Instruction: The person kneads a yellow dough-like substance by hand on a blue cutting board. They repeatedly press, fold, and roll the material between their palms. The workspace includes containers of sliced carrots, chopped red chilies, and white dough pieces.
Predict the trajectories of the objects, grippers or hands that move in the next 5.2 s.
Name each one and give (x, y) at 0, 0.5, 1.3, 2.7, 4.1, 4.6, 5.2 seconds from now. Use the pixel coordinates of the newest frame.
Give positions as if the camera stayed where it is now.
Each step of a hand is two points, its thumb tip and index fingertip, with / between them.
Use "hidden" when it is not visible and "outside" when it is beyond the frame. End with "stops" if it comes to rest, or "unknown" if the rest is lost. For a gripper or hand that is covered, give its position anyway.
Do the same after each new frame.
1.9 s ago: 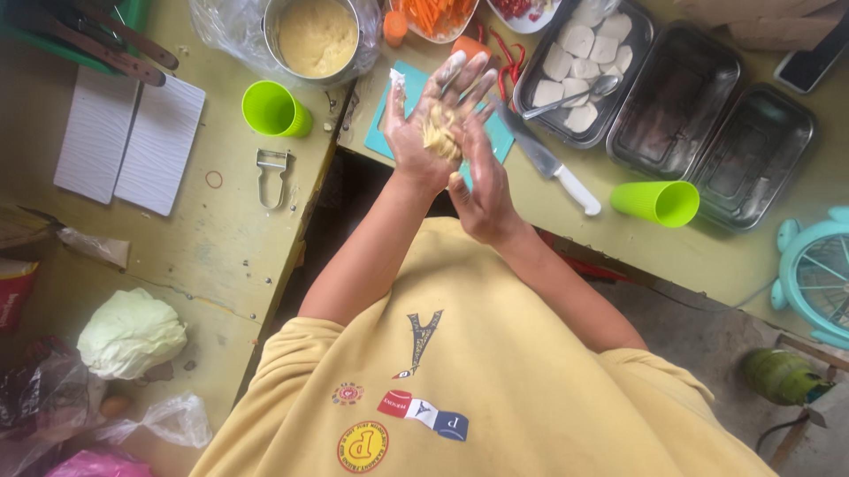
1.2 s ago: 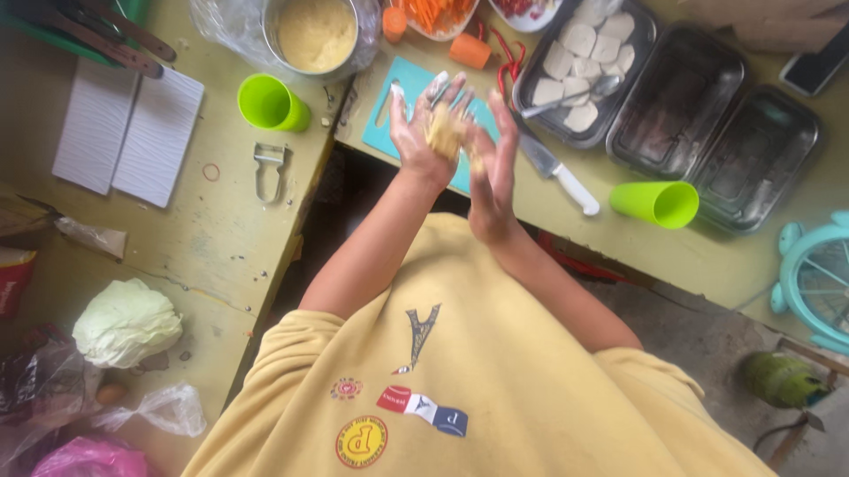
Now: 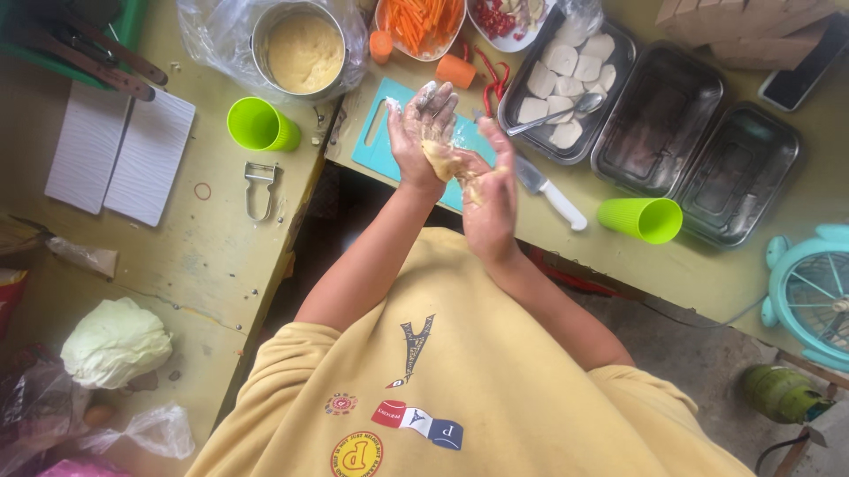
small lump of sticky yellow dough: (439, 159) (435, 156) (444, 163) (454, 159) (421, 158) (422, 160) (426, 154)
left hand: (389, 100)/(436, 80) (391, 101)/(435, 79) (389, 105)/(431, 81) (403, 120)/(455, 64) (384, 93)/(457, 74) (385, 96)/(448, 81) (390, 95)/(447, 76)
right hand: (497, 175)/(483, 121) (498, 162)/(475, 121) (530, 168)/(490, 126) (556, 137)/(503, 119) (431, 213)/(430, 140) (447, 202)/(475, 123) (430, 194)/(462, 116)

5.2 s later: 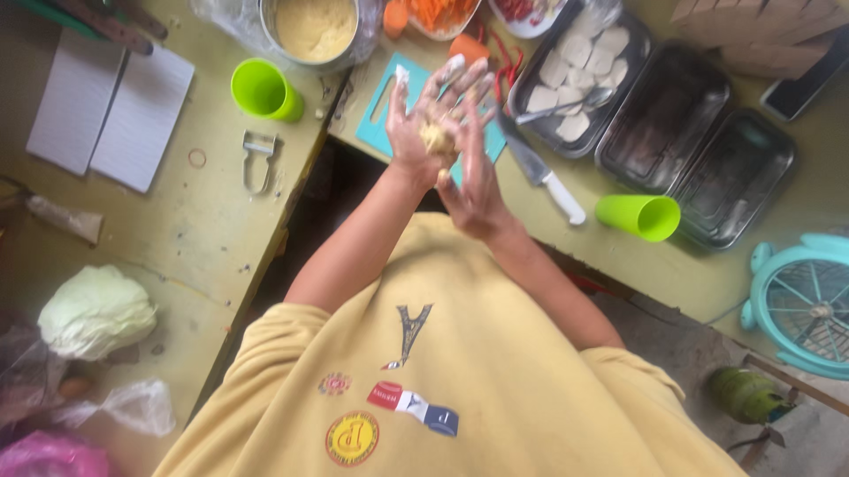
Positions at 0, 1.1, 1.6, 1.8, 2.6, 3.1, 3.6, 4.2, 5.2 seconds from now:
small lump of sticky yellow dough: (434, 138) (444, 147) (443, 150) (449, 151) (442, 151) (444, 155) (442, 150) (447, 154) (452, 149)
left hand: (399, 75)/(458, 59) (401, 78)/(454, 71) (403, 76)/(458, 72) (409, 77)/(464, 70) (398, 79)/(456, 74) (414, 87)/(477, 84) (402, 83)/(473, 77) (396, 73)/(448, 61) (383, 74)/(455, 71)
right hand: (438, 179)/(474, 100) (474, 164)/(488, 96) (478, 159)/(479, 95) (470, 139)/(471, 99) (486, 156)/(476, 94) (459, 145)/(453, 98) (459, 149)/(465, 90) (490, 133)/(464, 98) (492, 157)/(492, 93)

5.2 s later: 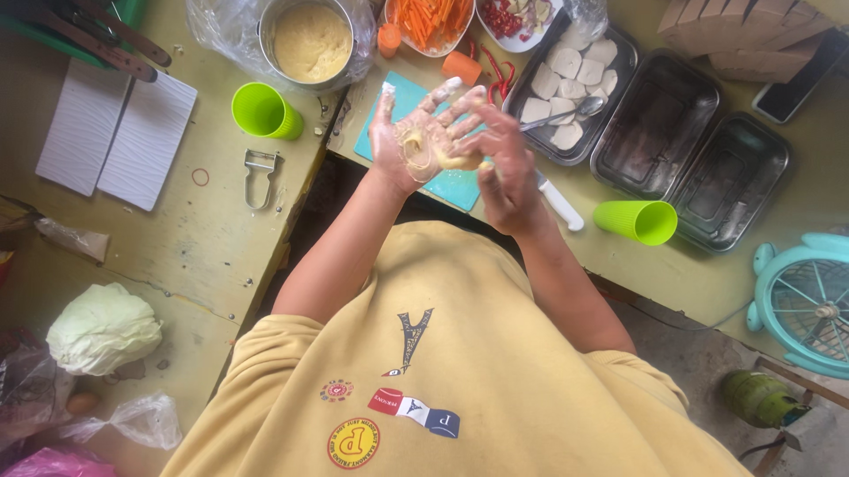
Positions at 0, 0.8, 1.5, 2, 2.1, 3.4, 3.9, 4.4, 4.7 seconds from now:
small lump of sticky yellow dough: (451, 158) (455, 142) (468, 153) (463, 134) (453, 144) (430, 143) (440, 127) (436, 136) (432, 134)
left hand: (385, 88)/(454, 84) (407, 92)/(473, 81) (384, 94)/(423, 73) (366, 101)/(405, 87) (373, 95)/(412, 83) (395, 89)/(457, 80) (392, 73)/(455, 63) (392, 81)/(455, 67) (386, 90)/(442, 74)
right hand: (489, 164)/(489, 103) (451, 175)/(502, 96) (538, 104)/(471, 109) (459, 154)/(473, 116) (444, 169)/(457, 132) (457, 168)/(438, 128) (465, 173)/(465, 104) (468, 196)/(485, 111) (473, 192)/(493, 115)

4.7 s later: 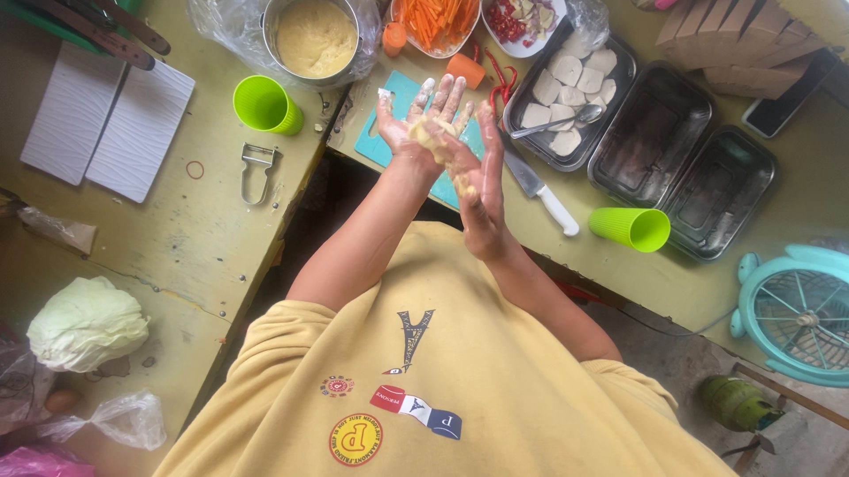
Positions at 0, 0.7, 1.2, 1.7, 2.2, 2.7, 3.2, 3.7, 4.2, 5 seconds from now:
small lump of sticky yellow dough: (428, 133) (447, 146) (473, 140) (485, 138) (489, 146) (485, 150) (482, 152) hidden hidden (495, 144)
left hand: (381, 87)/(438, 72) (413, 84)/(475, 83) (445, 71)/(494, 78) (459, 66)/(493, 77) (466, 84)/(505, 94) (468, 87)/(504, 93) (471, 89)/(517, 78) (505, 106)/(538, 106) (488, 96)/(532, 113) (473, 94)/(539, 114)
right hand: (471, 190)/(490, 113) (468, 199)/(487, 118) (486, 187)/(540, 100) (494, 210)/(530, 145) (536, 193)/(527, 150) (532, 199)/(578, 112) (480, 192)/(505, 133) (512, 170)/(516, 113) (518, 145)/(525, 95) (512, 160)/(526, 98)

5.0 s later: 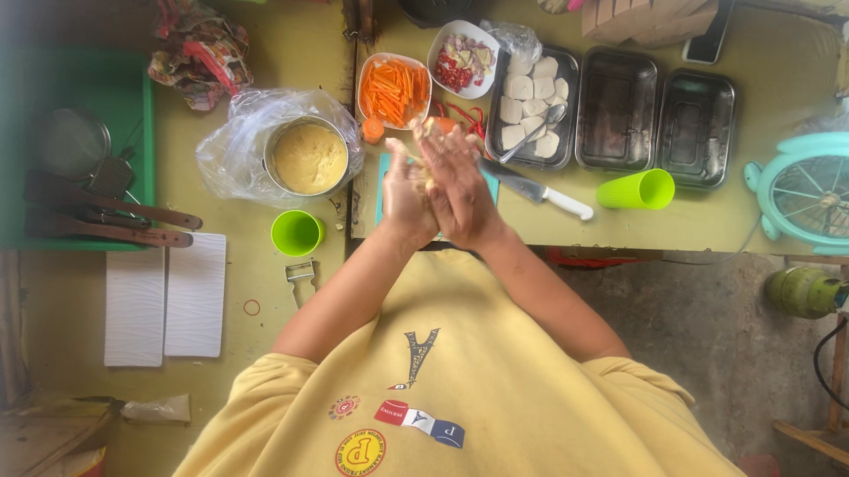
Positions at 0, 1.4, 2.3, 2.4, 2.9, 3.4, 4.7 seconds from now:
left hand: (393, 143)/(458, 133) (403, 147)/(461, 123) (407, 142)/(441, 112) (391, 136)/(431, 102) (401, 145)/(427, 113) (407, 145)/(458, 121) (399, 133)/(457, 114)
right hand: (431, 184)/(423, 130) (423, 208)/(412, 149) (442, 183)/(441, 121) (432, 203)/(434, 141) (426, 220)/(423, 162) (441, 210)/(436, 145) (440, 228)/(427, 177)

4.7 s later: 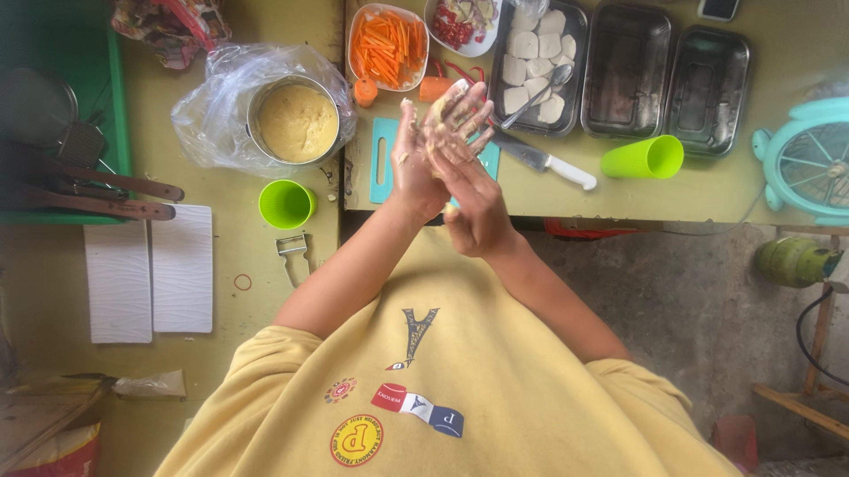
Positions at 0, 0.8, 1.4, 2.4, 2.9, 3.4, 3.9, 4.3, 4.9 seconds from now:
small lump of sticky yellow dough: (439, 135) (443, 163) (445, 145) (449, 150) (429, 150) (438, 139) (434, 154) (439, 149) (440, 148)
left hand: (407, 102)/(469, 82) (406, 107)/(467, 101) (420, 119)/(444, 101) (442, 143)/(443, 108) (385, 116)/(439, 106) (410, 113)/(459, 102) (405, 107)/(459, 94) (410, 107)/(463, 100) (411, 104)/(471, 102)
right hand: (448, 204)/(437, 150) (482, 195)/(452, 163) (480, 165)/(469, 139) (464, 186)/(462, 156) (478, 179)/(474, 141) (424, 200)/(433, 157) (444, 182)/(443, 152) (433, 184)/(435, 151) (433, 192)/(432, 169)

